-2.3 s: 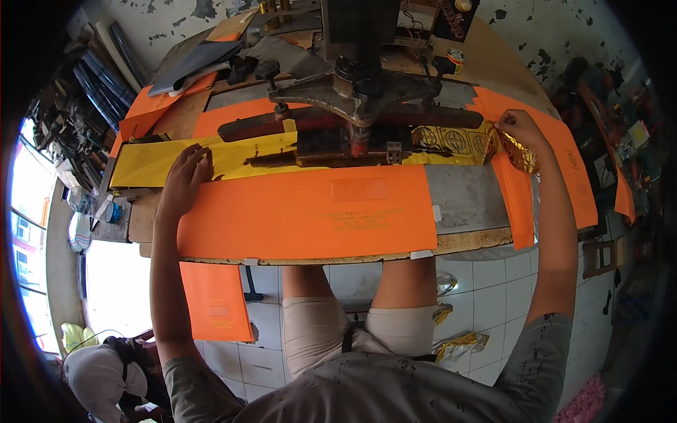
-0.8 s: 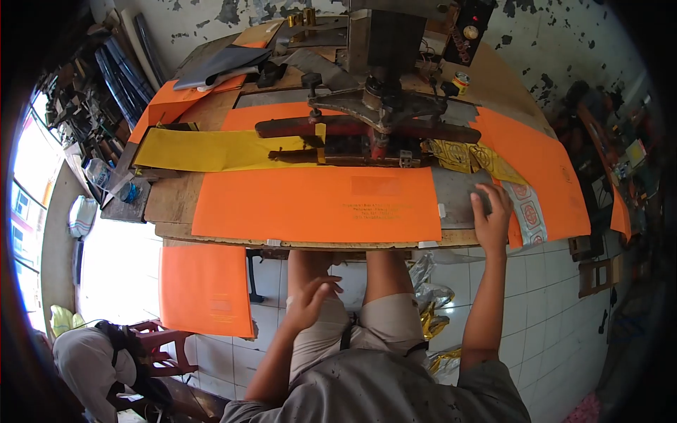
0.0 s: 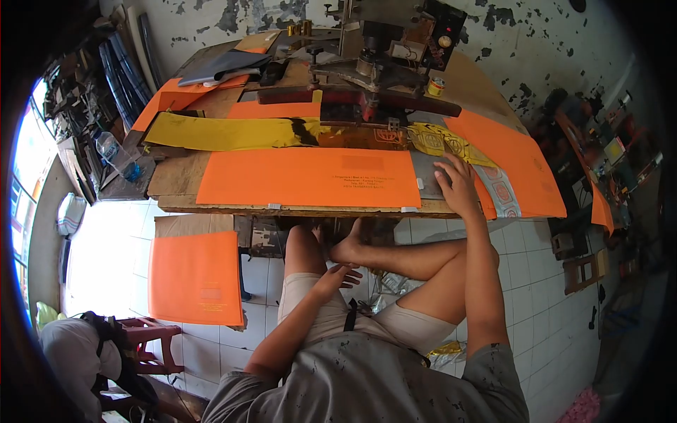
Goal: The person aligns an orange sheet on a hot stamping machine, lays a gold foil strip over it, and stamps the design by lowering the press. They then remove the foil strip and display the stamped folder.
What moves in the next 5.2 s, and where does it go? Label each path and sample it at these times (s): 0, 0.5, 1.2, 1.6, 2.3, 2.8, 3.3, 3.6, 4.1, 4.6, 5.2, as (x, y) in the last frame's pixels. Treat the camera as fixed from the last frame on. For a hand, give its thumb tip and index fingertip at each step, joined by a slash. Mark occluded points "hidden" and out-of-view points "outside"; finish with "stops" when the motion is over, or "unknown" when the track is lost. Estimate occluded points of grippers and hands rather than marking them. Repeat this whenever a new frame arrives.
gold foil strip: (328, 135) (327, 136) (333, 148) (321, 180) (313, 200) (311, 199) (313, 198) (313, 199) (327, 199) (329, 197) (320, 196)
left hand: (350, 265)/(358, 267) (345, 265)/(355, 266) (360, 267)/(367, 259) (400, 270)/(400, 231) (397, 277)/(410, 259) (399, 279)/(413, 261) (365, 262)/(373, 241) (360, 261)/(364, 234) (360, 262)/(367, 233) (363, 270)/(368, 236) (364, 267)/(367, 237)
right hand: (438, 175)/(439, 164) (426, 162)/(425, 150) (440, 206)/(436, 190) (429, 274)/(432, 250) (439, 262)/(450, 224) (447, 232)/(438, 231) (455, 232)/(457, 241) (455, 231)/(457, 240) (465, 229)/(468, 236) (471, 226)/(473, 226) (469, 224)/(469, 226)

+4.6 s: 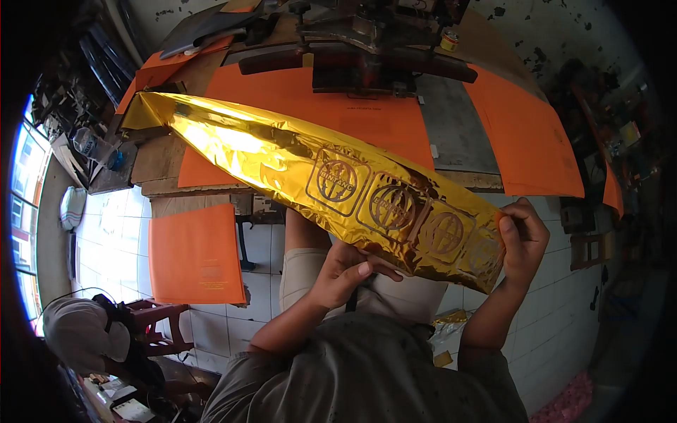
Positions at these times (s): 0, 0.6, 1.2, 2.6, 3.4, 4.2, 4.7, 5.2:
gold foil strip: (323, 174) (313, 174) (311, 175) (286, 263) (331, 162) (300, 91) (290, 93) (284, 96)
left hand: (366, 268)/(373, 221) (367, 265)/(371, 222) (359, 267)/(370, 230) (204, 260)/(202, 242) (195, 124)/(193, 103) (234, 94)/(231, 81) (226, 94)/(223, 83) (215, 98)/(211, 86)
right hand: (499, 217)/(500, 215) (496, 212)/(494, 212) (490, 217)/(489, 217) (435, 307)/(438, 299) (516, 217)/(519, 223) (502, 102)/(508, 106) (495, 94)/(501, 99) (493, 92)/(499, 95)

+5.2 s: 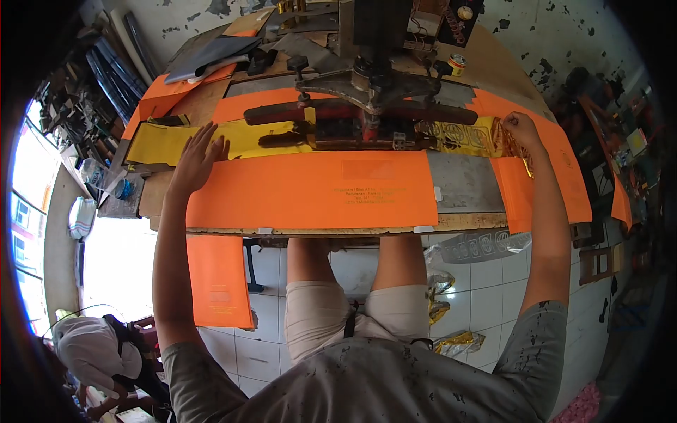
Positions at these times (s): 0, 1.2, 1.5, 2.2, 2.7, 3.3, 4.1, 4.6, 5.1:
gold foil strip: (286, 137) (334, 124) (337, 125) (337, 208) (317, 218) (291, 233) (251, 319) (368, 287) (368, 287)
left hand: (216, 141)/(213, 125) (342, 294)/(347, 288) (342, 298)/(346, 290) (386, 324)/(390, 277) (382, 327)/(394, 294) (339, 339)/(345, 302) (181, 332)/(181, 316) (201, 310)/(192, 312) (211, 227)/(188, 208)
right hand: (500, 120)/(506, 123) (442, 169)/(437, 151) (444, 177)/(441, 155) (424, 342)/(421, 319) (405, 359)/(401, 343) (411, 352)/(413, 331) (457, 244)/(482, 226) (457, 247)/(482, 227) (454, 229)/(462, 211)

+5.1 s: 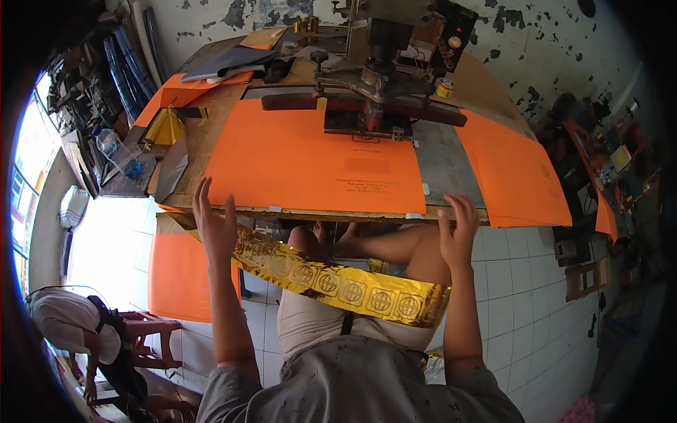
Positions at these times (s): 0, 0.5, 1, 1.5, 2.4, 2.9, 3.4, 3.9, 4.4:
left hand: (228, 197)/(210, 178) (222, 178)/(207, 162) (240, 206)/(227, 178) (209, 185)/(210, 180) (364, 228)/(360, 192) (358, 219)/(346, 184) (355, 220)/(339, 185) (356, 221)/(348, 192) (353, 227)/(350, 202)
right hand: (440, 212)/(447, 198) (403, 184)/(420, 172) (417, 160)/(419, 148) (424, 175)/(421, 165) (428, 239)/(431, 229) (366, 209)/(372, 179) (358, 203)/(361, 173) (379, 218)/(380, 198) (383, 220)/(386, 200)

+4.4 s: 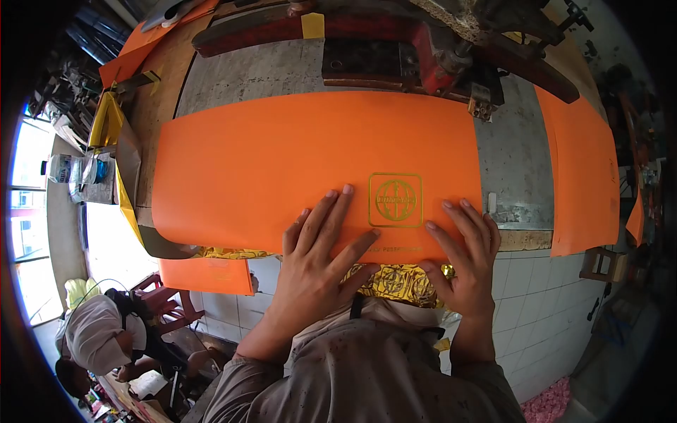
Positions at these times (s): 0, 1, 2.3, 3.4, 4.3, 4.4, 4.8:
orange folder sheet: (315, 169) (316, 178) (361, 238) (419, 330) (450, 339) (447, 328) (437, 295)
left hand: (374, 270)/(372, 233) (374, 268)/(372, 229) (185, 221)/(158, 197) (104, 227)/(80, 205) (117, 218)/(91, 197) (120, 220)/(94, 197) (127, 226)/(96, 200)
right hand: (421, 264)/(431, 226) (471, 275)/(485, 255) (524, 290)/(555, 258) (571, 336)/(617, 304) (569, 363)/(618, 337) (572, 349)/(618, 322) (571, 314)/(608, 280)

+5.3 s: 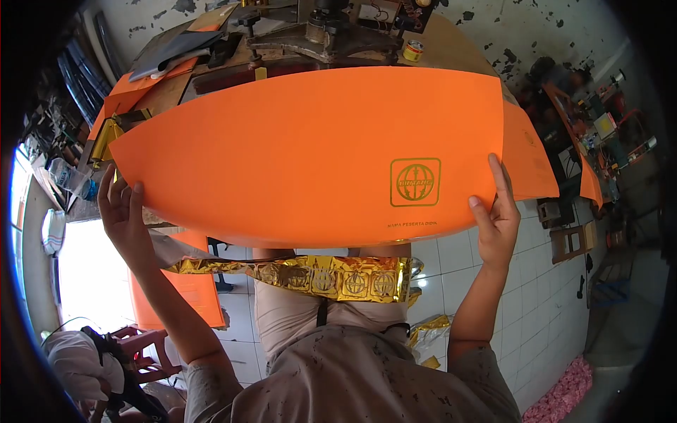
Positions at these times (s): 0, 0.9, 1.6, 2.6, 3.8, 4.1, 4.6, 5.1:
orange folder sheet: (323, 157) (331, 156) (352, 160) (492, 159) (496, 144) stops
orange folder sheet: (194, 292) (194, 292) (194, 292) (194, 292) (194, 292) (194, 292) (194, 292) (155, 272)
left hand: (137, 185)/(114, 167) (145, 179)/(123, 159) (176, 189)/(171, 176) (193, 249)/(187, 234) (242, 233)/(211, 206) (230, 239)/(204, 214) (198, 288)/(180, 286) (208, 277)/(197, 276)

